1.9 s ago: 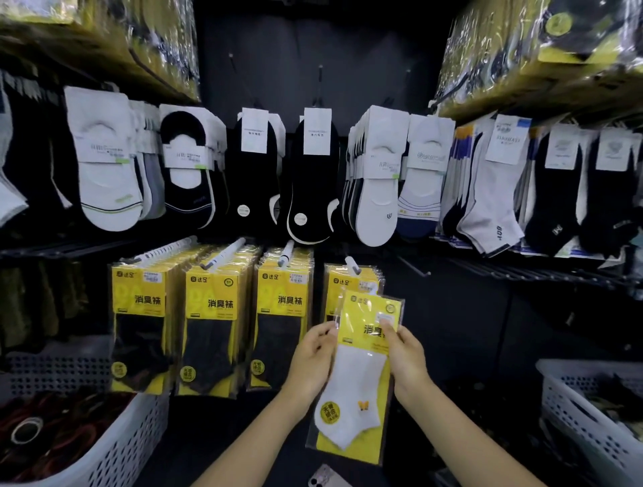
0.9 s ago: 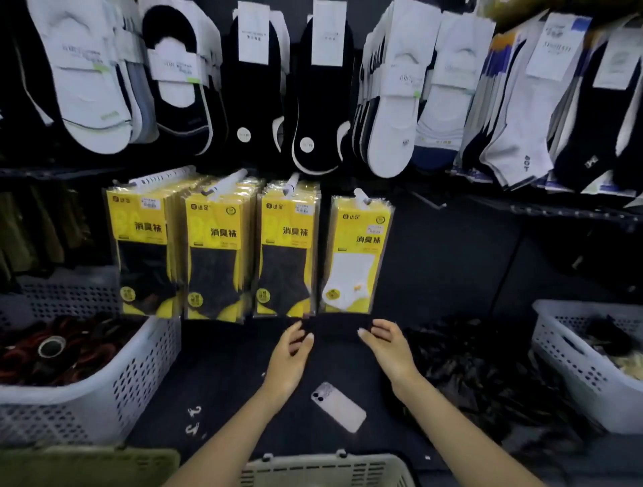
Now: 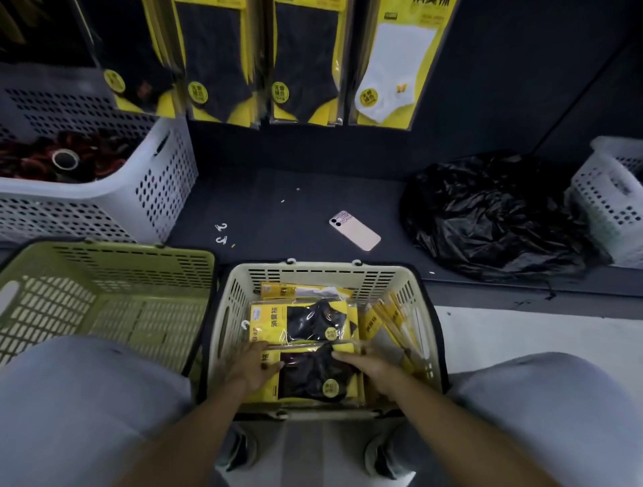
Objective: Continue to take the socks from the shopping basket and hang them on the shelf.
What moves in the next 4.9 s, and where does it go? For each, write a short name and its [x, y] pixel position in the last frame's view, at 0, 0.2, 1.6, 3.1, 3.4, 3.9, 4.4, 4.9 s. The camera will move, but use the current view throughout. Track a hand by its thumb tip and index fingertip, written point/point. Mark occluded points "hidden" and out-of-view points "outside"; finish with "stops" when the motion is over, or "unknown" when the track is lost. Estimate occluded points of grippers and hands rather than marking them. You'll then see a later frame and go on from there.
plain black socks in yellow pack: [306, 375] [304, 367] [323, 298] outside outside outside stops
black socks with red logo in yellow pack: hidden hidden hidden hidden hidden hidden [328, 69] [309, 70]
left hand: [283, 359]/[270, 338] [286, 353]/[271, 330] [324, 294]/[320, 275] [271, 2]/[275, 5] outside [308, 3]/[313, 2] outside/[331, 12] outside
right hand: [329, 356]/[346, 348] [323, 347]/[339, 333] [329, 276]/[338, 262] outside outside/[443, 4] outside/[387, 13] [437, 11]/[420, 21] outside

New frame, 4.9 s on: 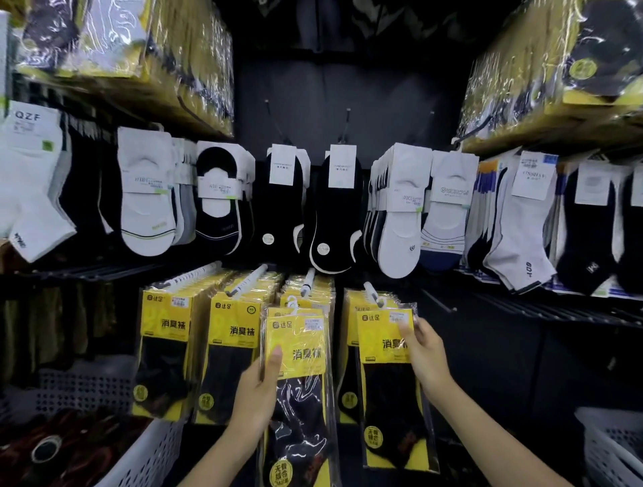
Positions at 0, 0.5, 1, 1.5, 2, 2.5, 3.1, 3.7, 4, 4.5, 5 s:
black socks with red logo in yellow pack: [394, 390] [369, 359] [368, 351] [368, 351] [368, 351] hidden hidden hidden hidden hidden hidden
black socks with red logo in yellow pack: [298, 402] [298, 408] [330, 425] [383, 403] [378, 378] [371, 363] [371, 363] hidden hidden hidden hidden
gray socks in yellow pack: hidden hidden [307, 341] [291, 401] [287, 406] [311, 419] [381, 411] [375, 379] [372, 364] [374, 328] [374, 328]
left hand: [280, 347]/[278, 338] [281, 350]/[287, 350] [326, 371]/[324, 363] [282, 350]/[289, 349] [276, 352]/[284, 350] [305, 368]/[314, 368] [362, 376]/[355, 355] [358, 356]/[344, 339] [352, 389]/[339, 370] outside outside
right hand: [399, 321]/[393, 324] [398, 331]/[406, 336] [349, 372]/[350, 368] [413, 348]/[408, 343] [392, 324]/[389, 320] [383, 347]/[383, 350] [405, 355]/[401, 353] [386, 327]/[391, 332] [393, 354]/[406, 353] outside outside

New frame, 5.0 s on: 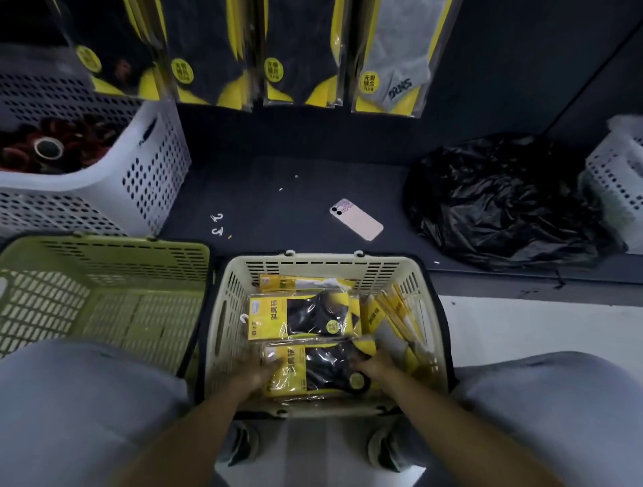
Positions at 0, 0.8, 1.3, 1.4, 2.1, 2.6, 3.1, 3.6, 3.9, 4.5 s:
black socks with yellow lettering in yellow pack: [316, 369] [325, 250] [324, 204] [319, 197] [388, 94] [377, 86] [379, 98] [366, 105] [394, 88] [422, 15]
left hand: [285, 355]/[271, 353] [278, 254]/[241, 269] [293, 198]/[272, 205] [291, 184]/[276, 183] [352, 30]/[333, 29] [345, 29]/[334, 23] [344, 26]/[335, 17] [333, 25]/[326, 26] outside outside
right hand: [349, 368]/[361, 360] [356, 243]/[363, 244] [363, 219]/[368, 222] [373, 205]/[395, 198] [421, 30]/[412, 28] outside outside outside outside outside

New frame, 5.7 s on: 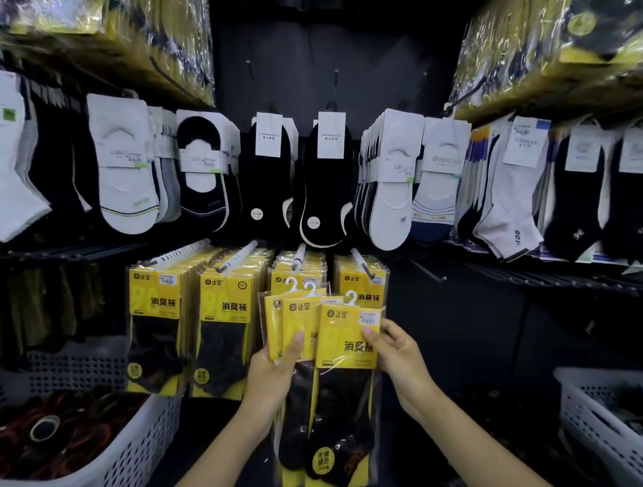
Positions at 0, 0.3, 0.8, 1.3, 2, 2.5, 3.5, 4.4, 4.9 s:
black socks with red logo in yellow pack: [344, 394] [383, 357] [354, 335] [345, 325] [345, 325] [345, 325] hidden hidden hidden
black socks with yellow lettering in yellow pack: [296, 387] [294, 373] [292, 373] [307, 385] [377, 371] [369, 345] [365, 288] hidden hidden
white socks with red lettering in yellow pack: [271, 326] [257, 319] [256, 317] [269, 324] [292, 367] [295, 366] [367, 387] [360, 324] [360, 321]
left hand: [300, 330]/[303, 332] [284, 322]/[284, 317] [281, 321]/[281, 316] [295, 327]/[296, 327] [291, 315]/[296, 319] [292, 315]/[296, 317] [351, 334]/[353, 333] [352, 304]/[334, 291] [351, 329]/[341, 312]
right hand: [363, 328]/[358, 319] [405, 308]/[401, 303] [376, 290]/[374, 286] [367, 301]/[364, 305] [400, 310]/[396, 303] [380, 292]/[377, 285] [377, 322]/[371, 317] [370, 284]/[371, 292] [378, 320]/[388, 315]

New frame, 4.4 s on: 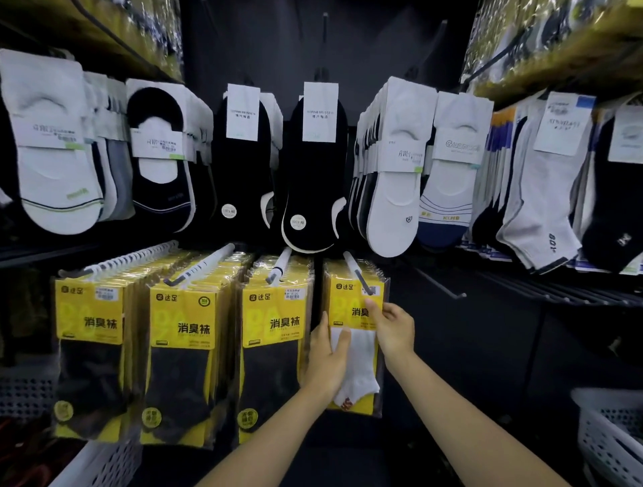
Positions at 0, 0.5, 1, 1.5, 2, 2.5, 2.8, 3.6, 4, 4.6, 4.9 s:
white socks with red lettering in yellow pack: [355, 343] [353, 343] [343, 350] stops
black socks with red logo in yellow pack: hidden hidden outside outside outside outside outside outside hidden [414, 480] [379, 420]
black socks with red logo in yellow pack: hidden hidden hidden hidden hidden hidden hidden hidden outside outside [232, 483]
left hand: [345, 324]/[324, 305] [344, 356]/[331, 333] outside outside outside outside outside outside outside/[284, 465] [243, 339]/[217, 378] [243, 334]/[229, 376]
right hand: [367, 297]/[368, 307] [377, 343]/[389, 335] outside outside outside outside outside outside [345, 483]/outside [406, 328]/[405, 330] [379, 315]/[379, 317]

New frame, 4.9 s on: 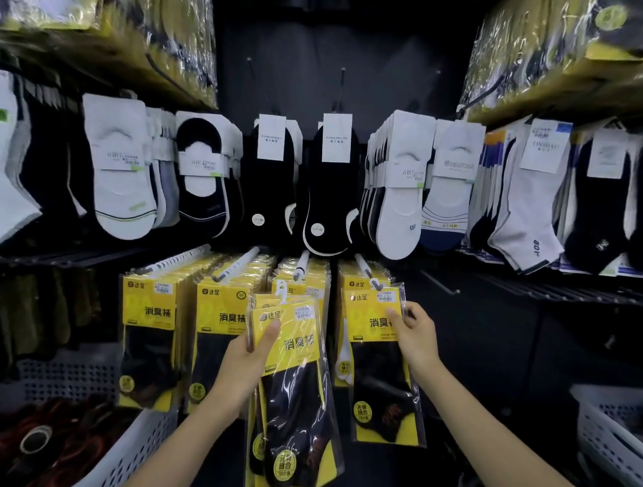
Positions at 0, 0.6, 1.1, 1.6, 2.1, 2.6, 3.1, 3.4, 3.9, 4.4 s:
black socks with red logo in yellow pack: [383, 365] [371, 325] [371, 325] [371, 325] hidden hidden hidden hidden hidden hidden
black socks with red logo in yellow pack: [294, 392] [308, 414] [359, 427] [396, 370] [362, 342] [358, 330] [358, 330] [358, 330] hidden hidden
plain black socks in yellow pack: hidden hidden [299, 410] [297, 394] [294, 397] [308, 422] [382, 402] [392, 366] [370, 348] [377, 321]
gray socks in yellow pack: hidden hidden hidden hidden hidden [281, 319] [302, 397] [296, 390] [297, 387] [322, 402]
left hand: [278, 319]/[266, 353] [295, 331]/[299, 333] [298, 332]/[308, 338] [278, 321]/[278, 350] [279, 325]/[291, 334] [305, 340]/[307, 336] [292, 330]/[308, 336] [284, 321]/[299, 328] [286, 322]/[299, 329] [318, 333]/[331, 341]
right hand: [387, 308]/[386, 310] [363, 325]/[358, 328] [367, 343]/[365, 340] [402, 304]/[401, 299] [385, 305]/[395, 309] [341, 343]/[338, 340] [411, 334]/[408, 328] [406, 302]/[406, 295] [386, 299]/[394, 303] [364, 323]/[355, 326]

